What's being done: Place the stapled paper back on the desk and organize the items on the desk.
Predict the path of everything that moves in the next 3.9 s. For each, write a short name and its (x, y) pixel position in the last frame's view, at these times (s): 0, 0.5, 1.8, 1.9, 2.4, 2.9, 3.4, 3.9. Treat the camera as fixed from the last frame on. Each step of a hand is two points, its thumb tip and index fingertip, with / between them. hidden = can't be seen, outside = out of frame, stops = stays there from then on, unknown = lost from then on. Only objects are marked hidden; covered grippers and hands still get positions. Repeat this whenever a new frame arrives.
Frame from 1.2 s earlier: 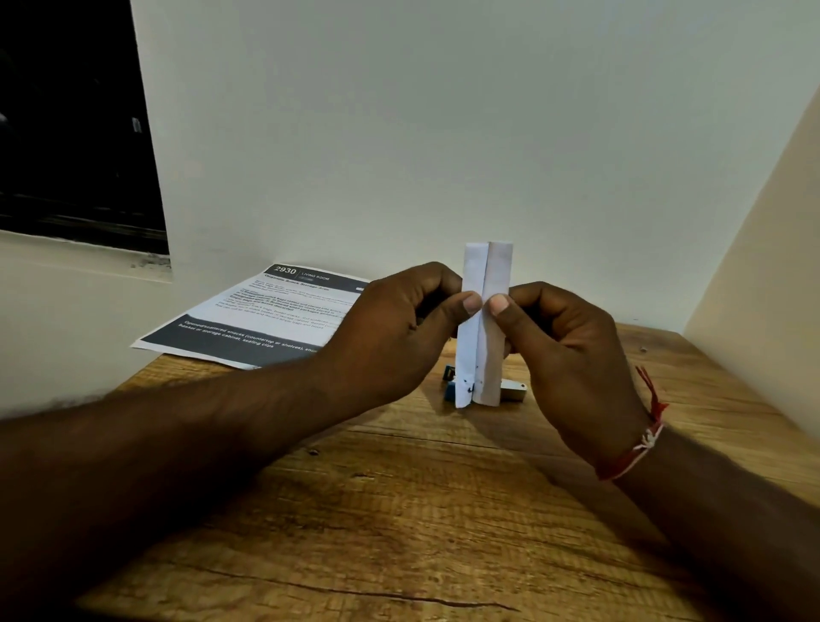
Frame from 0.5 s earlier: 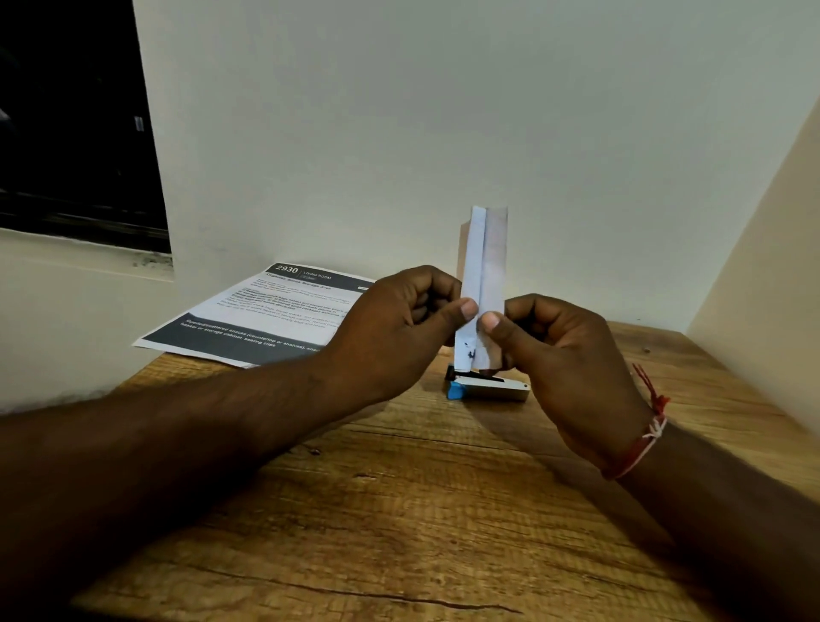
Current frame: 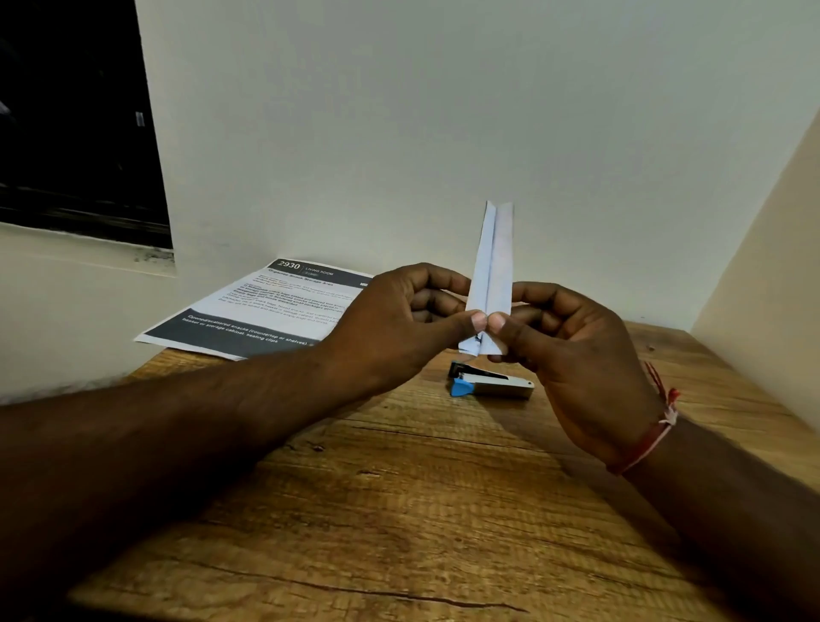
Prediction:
folded white stapled paper: (489, 280) (482, 280) (489, 277) (486, 278) (455, 360) (415, 298) (384, 320) (387, 331)
small blue and silver stapler: (489, 382) (489, 382) (489, 382) (489, 382) (489, 382) (494, 382) (542, 334) (628, 341)
left hand: (474, 318)/(464, 292) (466, 320)/(463, 303) (439, 313)/(435, 290) (439, 313)/(432, 283) (433, 311)/(429, 296) (382, 275)/(382, 269) (356, 284)/(367, 284) (362, 302)/(368, 300)
right hand: (500, 322)/(503, 296) (499, 328)/(502, 289) (542, 301)/(539, 296) (543, 301)/(539, 294) (519, 320)/(500, 300) (482, 397)/(483, 362) (534, 341)/(548, 348) (628, 353)/(640, 360)

